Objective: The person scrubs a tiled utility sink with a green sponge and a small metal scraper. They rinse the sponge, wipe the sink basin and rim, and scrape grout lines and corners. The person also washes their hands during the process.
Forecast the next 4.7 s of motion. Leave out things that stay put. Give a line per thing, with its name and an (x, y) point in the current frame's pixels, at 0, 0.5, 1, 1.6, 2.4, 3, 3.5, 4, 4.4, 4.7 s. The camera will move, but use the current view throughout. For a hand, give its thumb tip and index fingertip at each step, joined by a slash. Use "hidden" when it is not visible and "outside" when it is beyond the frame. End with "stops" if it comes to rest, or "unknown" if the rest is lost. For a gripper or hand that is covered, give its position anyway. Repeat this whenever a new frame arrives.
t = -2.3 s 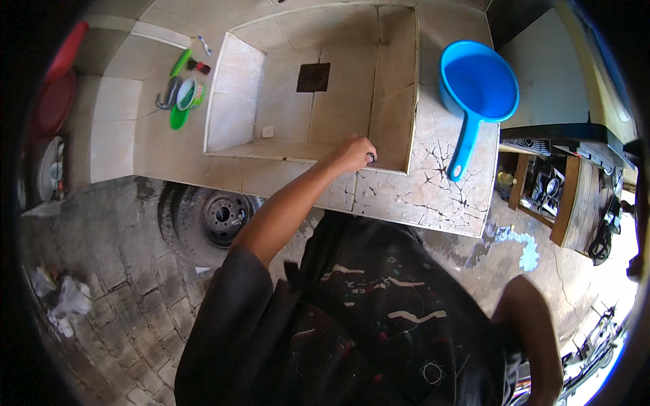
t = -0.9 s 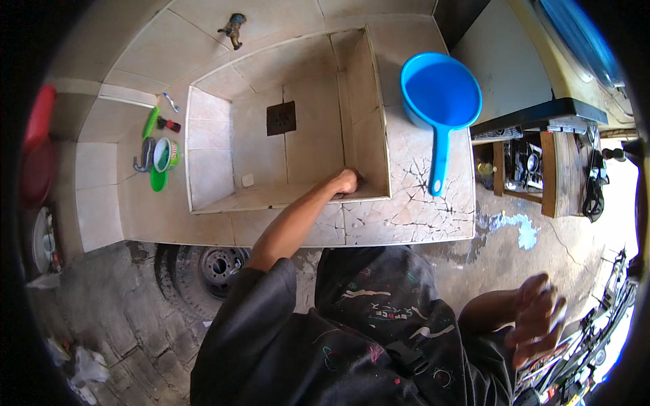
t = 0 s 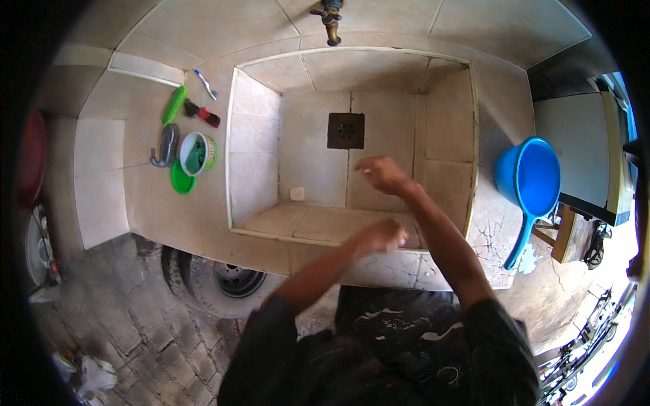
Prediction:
dark square scouring pad: (311, 234) (246, 248) (352, 150) (417, 129) (432, 175) (457, 188) (453, 174) (447, 192) (455, 178) (439, 172)
small white soap bar: (297, 193) (323, 177) (360, 156) hidden hidden hidden hidden hidden hidden hidden
left hand: (390, 241)/(395, 239) (242, 248)/(240, 237) (357, 155)/(356, 138) (418, 150)/(423, 126) (431, 182)/(427, 175) (452, 178)/(449, 169) (452, 181)/(451, 172) (447, 182)/(444, 178) (451, 177)/(448, 170) (439, 184)/(437, 177)
right hand: (365, 174)/(356, 169) (311, 194)/(308, 188) (375, 146)/(369, 151) (434, 130)/(414, 125) (473, 191)/(470, 180) (475, 235)/(477, 226) (476, 237)/(480, 231) stops

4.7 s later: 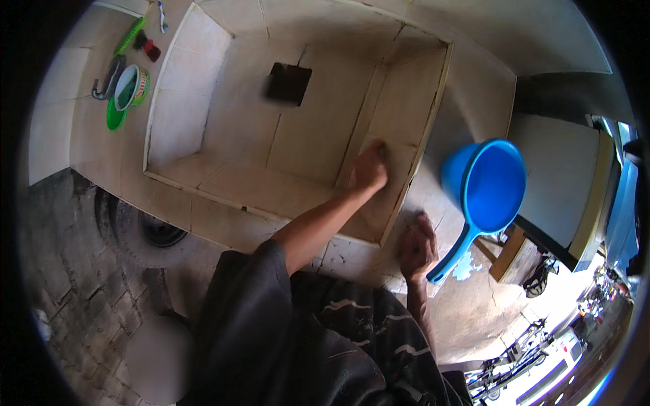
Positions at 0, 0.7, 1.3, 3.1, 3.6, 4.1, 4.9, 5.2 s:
dark square scouring pad: (382, 151) (374, 191) (365, 174) hidden (411, 157) (408, 126) (382, 120) (388, 112)
left hand: (378, 164)/(378, 156) (382, 189)/(373, 168) (363, 175)/(360, 165) (391, 220)/(395, 195) (390, 183)/(413, 152) (403, 160)/(412, 134) (397, 137)/(401, 117) (406, 121)/(406, 109)

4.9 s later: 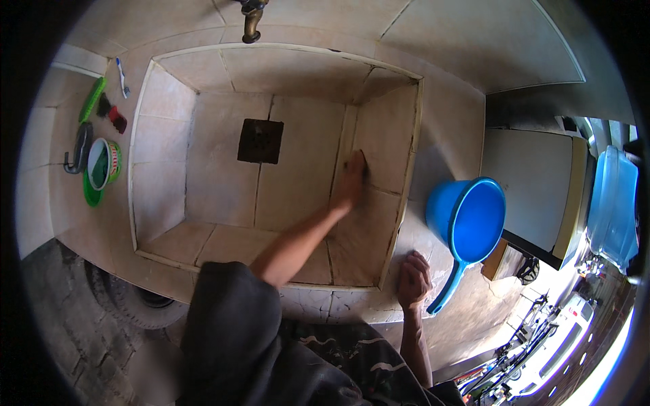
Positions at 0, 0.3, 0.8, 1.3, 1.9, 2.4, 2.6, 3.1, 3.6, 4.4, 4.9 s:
dark square scouring pad: (359, 163) (365, 157) (393, 156) (386, 149) (390, 150) (393, 115) (364, 127) (420, 94) (385, 99) (359, 119) (360, 168)
left hand: (376, 178)/(377, 157) (384, 165)/(381, 149) (394, 151)/(398, 132) (380, 142)/(379, 130) (368, 154)/(377, 133) (391, 139)/(394, 118) (386, 129)/(389, 107) (410, 118)/(414, 99) (385, 107)/(392, 93) (361, 137)/(358, 120) (367, 157)/(364, 139)

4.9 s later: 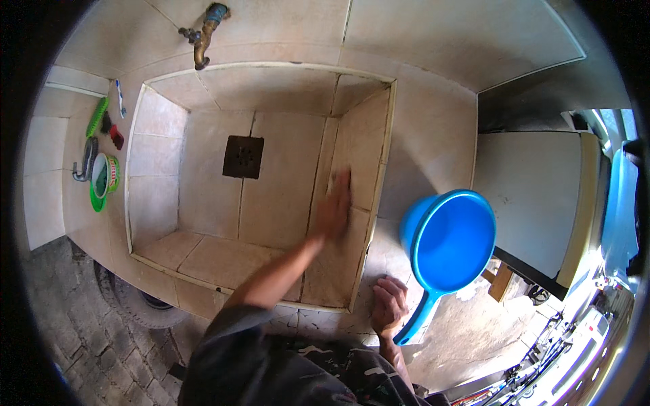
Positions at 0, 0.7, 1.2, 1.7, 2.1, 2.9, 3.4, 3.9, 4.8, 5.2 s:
dark square scouring pad: (341, 183) (364, 161) (365, 168) (402, 114) (390, 103) (398, 154) (399, 172) (394, 152) (337, 171) (329, 160)
left hand: (347, 171)/(346, 152) (373, 159)/(369, 136) (374, 165)/(378, 147) (398, 149)/(403, 125) (394, 139)/(390, 110) (399, 154)/(409, 143) (397, 189)/(409, 173) (384, 183)/(397, 163) (338, 181)/(336, 164) (323, 180)/(335, 163)
right hand: (380, 291)/(378, 289) (378, 295)/(376, 284) (383, 289)/(380, 285) (381, 291)/(379, 285) (385, 286)/(382, 284) (387, 287)/(383, 284) (387, 287)/(382, 281) (383, 287)/(380, 280) (390, 287)/(385, 282) (393, 287)/(389, 283)

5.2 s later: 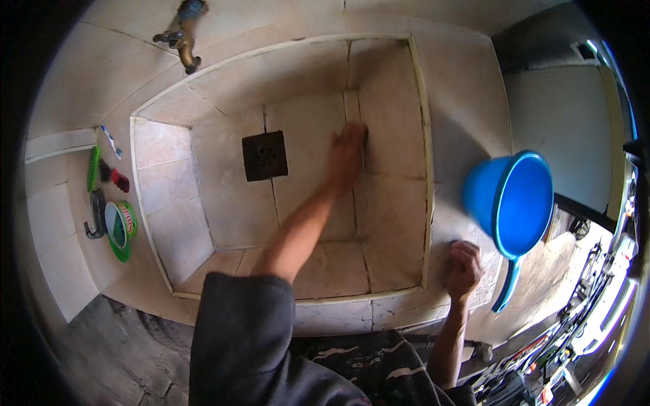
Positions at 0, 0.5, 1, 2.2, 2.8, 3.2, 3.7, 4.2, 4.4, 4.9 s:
dark square scouring pad: (355, 135) (343, 114) (340, 157) (338, 145) (337, 121) (333, 104) (330, 97) (332, 141) (337, 154) (333, 161)
left hand: (355, 158)/(363, 137) (344, 148)/(354, 130) (337, 163)/(346, 144) (335, 144)/(355, 132) (342, 133)/(350, 113) (337, 125)/(344, 108) (335, 124)/(342, 107) (339, 148)/(344, 134) (342, 160)/(347, 145) (338, 185)/(347, 169)

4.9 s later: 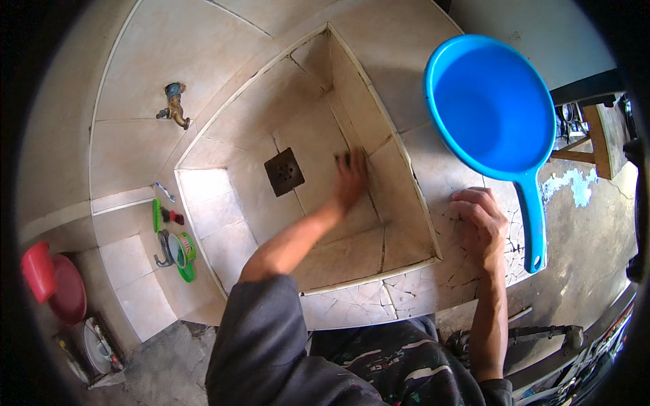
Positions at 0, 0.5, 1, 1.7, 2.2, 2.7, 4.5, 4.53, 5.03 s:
dark square scouring pad: (347, 160) (355, 185) (342, 143) (354, 211) (365, 206) (365, 210) (330, 156) (334, 165) (330, 155)
left hand: (360, 180)/(363, 163) (362, 180)/(364, 162) (359, 175)/(362, 158) (361, 226)/(376, 221) (361, 220)/(375, 218) (362, 229)/(378, 224) (350, 172)/(352, 161) (350, 171)/(352, 160) (345, 154)/(345, 146)
right hand: (465, 211)/(458, 207) (463, 214)/(454, 209) (470, 205)/(459, 202) (477, 195)/(468, 192) (480, 194)/(469, 190) (480, 193)/(469, 191) (471, 213)/(461, 206) stops

